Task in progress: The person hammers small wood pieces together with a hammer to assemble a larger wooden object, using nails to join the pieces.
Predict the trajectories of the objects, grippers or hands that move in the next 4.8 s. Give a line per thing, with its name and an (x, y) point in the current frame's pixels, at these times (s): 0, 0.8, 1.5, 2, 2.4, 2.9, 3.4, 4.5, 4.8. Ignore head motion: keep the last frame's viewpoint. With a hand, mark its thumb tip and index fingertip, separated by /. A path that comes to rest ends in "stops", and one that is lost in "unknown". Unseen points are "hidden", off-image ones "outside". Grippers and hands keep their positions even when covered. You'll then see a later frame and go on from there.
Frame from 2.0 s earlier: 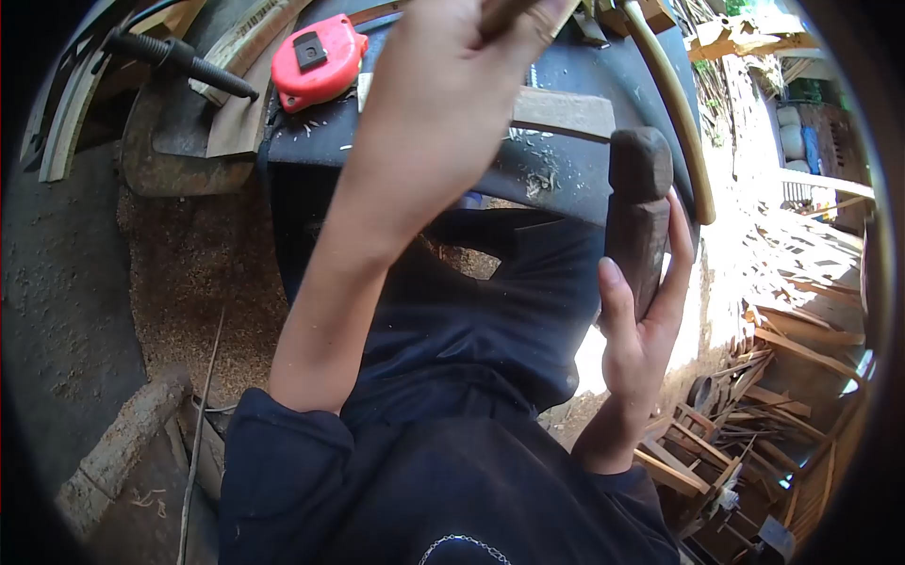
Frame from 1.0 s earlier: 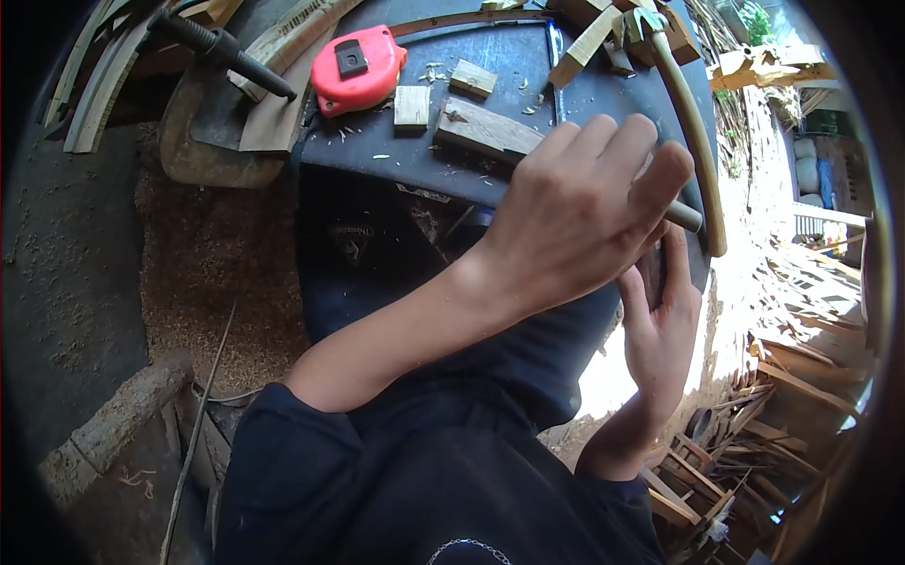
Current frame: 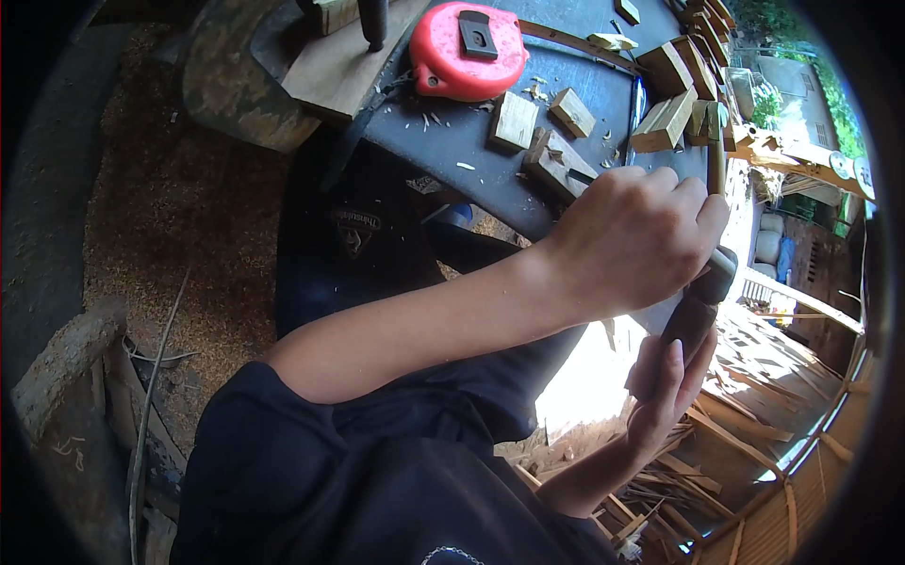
dark wooden mallet: (689, 322) (709, 313) (762, 398) (751, 372) (760, 375) (730, 367) (752, 338) (657, 310) (652, 314)
metal chisel: (583, 179) (735, 237) (718, 236) (703, 229) (693, 222) (689, 214) (672, 200) (666, 209) (697, 142)
long notched wood piece: (563, 169) (557, 163) (551, 160) (546, 151) (540, 148) (532, 143) (517, 133) (546, 149) (651, 239)
left hand: (697, 249)/(683, 227) (723, 231)/(692, 201) (701, 227)/(680, 203) (680, 206)/(670, 193) (662, 188)/(659, 188) (657, 180)/(657, 177) (653, 162)/(644, 160) (677, 197)/(657, 175) (719, 161)/(681, 156)
right hand: (679, 340)/(696, 306) (736, 400)/(746, 336) (758, 429)/(767, 353) (743, 398)/(754, 319) (765, 403)/(771, 333) (741, 382)/(725, 321) (758, 368)/(742, 300) (634, 355)/(687, 289) (633, 357)/(684, 289)

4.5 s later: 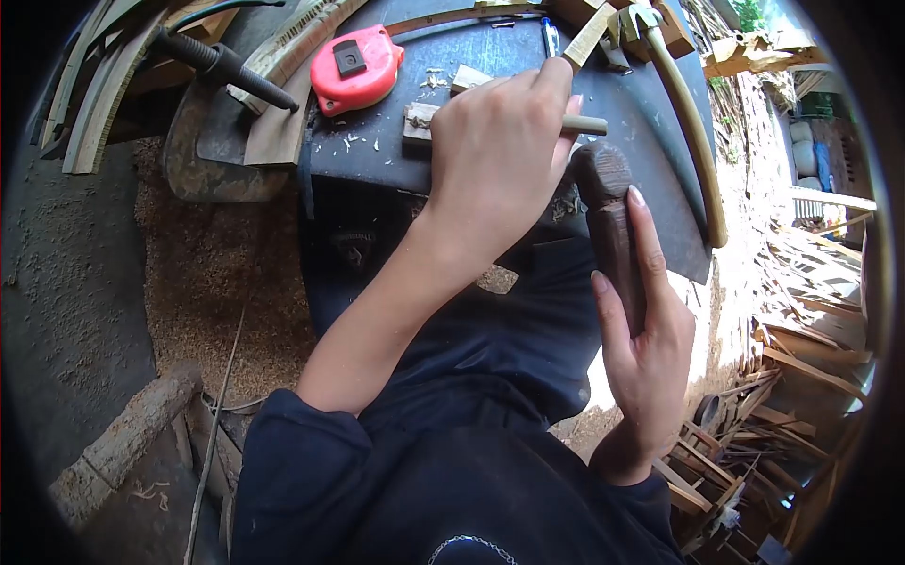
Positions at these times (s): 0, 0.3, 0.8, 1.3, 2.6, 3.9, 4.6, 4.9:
dark wooden mallet: (614, 229) (610, 234) (610, 233) (643, 236) (708, 251) (689, 287) (698, 280) (695, 275)
metal chisel: (577, 126) (535, 48) (334, 97) (401, 186) (694, 293) (671, 211) (663, 203) (657, 199)
long notched wood piece: (423, 126) (542, 156) (542, 156) (513, 160) (599, 210) (555, 206) (539, 205) (530, 204)
left hand: (583, 109)/(551, 99) (564, 50)/(535, 70) outside/(376, 44) (459, 196)/(410, 163) (672, 303)/(669, 275) (644, 205)/(643, 201) (633, 193)/(632, 191) (627, 194)/(628, 190)
right hand: (609, 284)/(639, 196) (610, 286)/(633, 196) (611, 293)/(635, 208) (635, 291)/(669, 209) (706, 288)/(702, 255) (702, 313)/(677, 281) (716, 309)/(684, 281) (717, 304)/(680, 275)

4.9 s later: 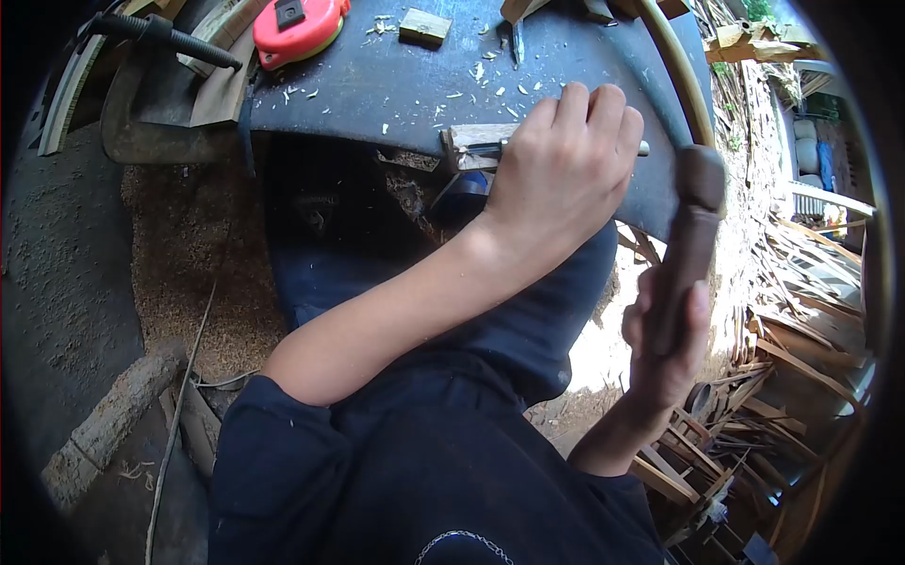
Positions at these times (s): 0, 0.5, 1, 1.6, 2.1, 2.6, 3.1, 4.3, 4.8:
dark wooden mallet: (689, 243) (686, 235) (694, 250) (685, 247) (655, 231) (731, 264) (697, 249) (689, 235) (669, 225)
metal chisel: (641, 148) (635, 146) (667, 168) (643, 157) (632, 137) (623, 131) (612, 129) (566, 108) (614, 136)
long notched wood piece: (478, 145) (469, 144) (487, 118) (473, 114) (457, 113) (449, 111) (434, 110) (408, 105) (406, 105)
left hand: (605, 143)/(604, 136) (600, 149)/(600, 134) (632, 164)/(630, 151) (610, 163)/(616, 141) (602, 146)/(595, 122) (597, 145)/(589, 118) (589, 141)/(582, 110) (543, 139)/(578, 114) (574, 141)/(585, 104)
right hand: (714, 277)/(671, 243) (696, 264)/(658, 243) (713, 281)/(670, 253) (700, 284)/(664, 252) (672, 271)/(640, 236) (742, 288)/(718, 237) (706, 278)/(670, 220) (698, 272)/(672, 215) (673, 263)/(648, 209)

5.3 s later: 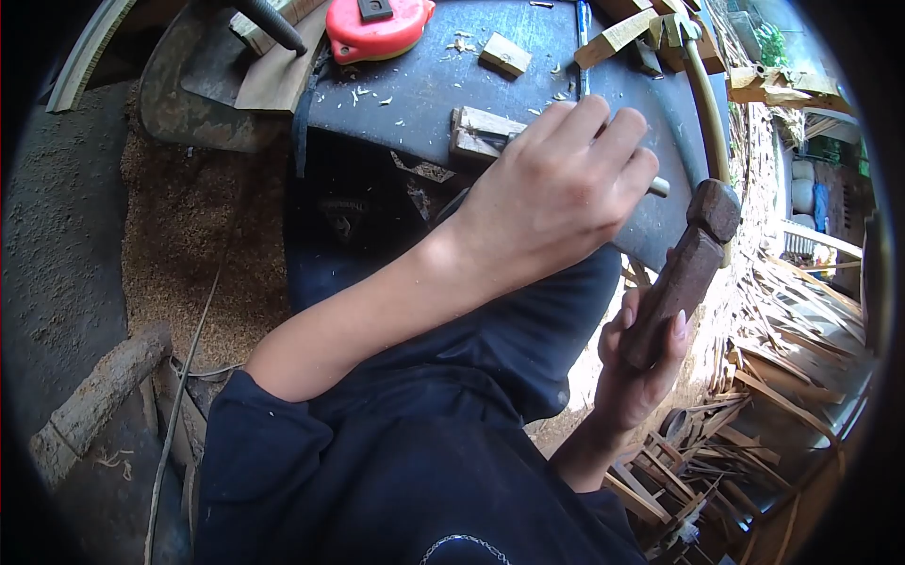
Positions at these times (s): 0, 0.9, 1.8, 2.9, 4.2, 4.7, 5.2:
dark wooden mallet: (684, 271) (724, 293) (632, 303) (645, 261) (705, 313) (708, 292) (639, 258)
metal chisel: (656, 185) (659, 177) (711, 216) (671, 191) (652, 178) (641, 163) (624, 138)
long notched wood piece: (485, 136) (473, 131) (514, 118) (500, 121) (487, 119) (472, 110) (446, 103)
left hand: (626, 180)/(626, 164) (616, 166)/(639, 134) (716, 226)/(699, 186) (642, 203)/(646, 152) (610, 168)/(625, 146) (600, 162)/(618, 135) (589, 136)/(599, 108)
right hand: (684, 312)/(669, 257) (725, 335)/(716, 267) (605, 283)/(667, 223) (624, 281)/(678, 223) (707, 337)/(691, 285) (708, 335)/(674, 289) (651, 311)/(609, 273)

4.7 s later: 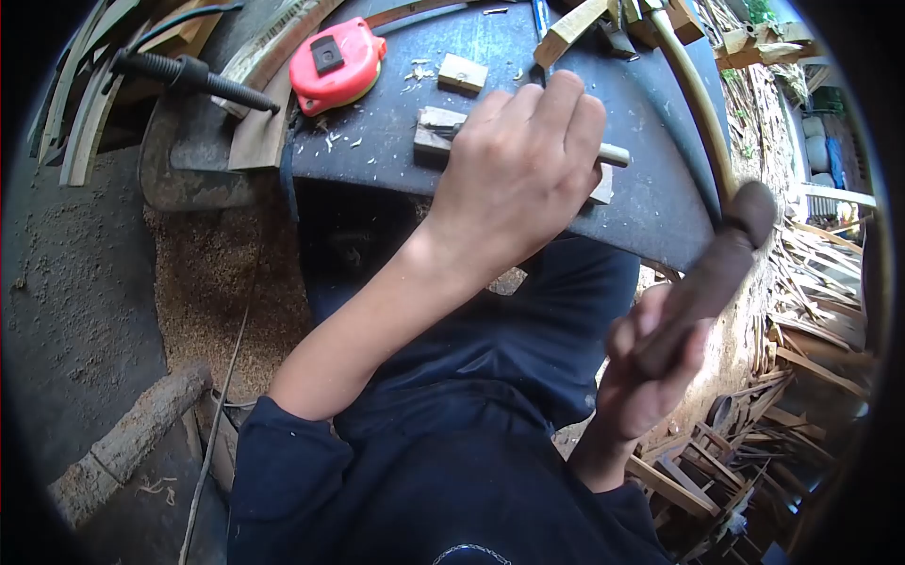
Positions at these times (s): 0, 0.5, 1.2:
dark wooden mallet: (707, 278) (618, 255) (727, 269)
metal chisel: (611, 154) (588, 132) (563, 125)
long notched wood piece: (440, 134) (415, 131) (393, 129)
left hand: (572, 161)/(577, 131) (555, 137)/(553, 108) (541, 134)/(534, 106)
right hand: (710, 325)/(672, 279) (631, 309)/(593, 273) (725, 301)/(671, 267)

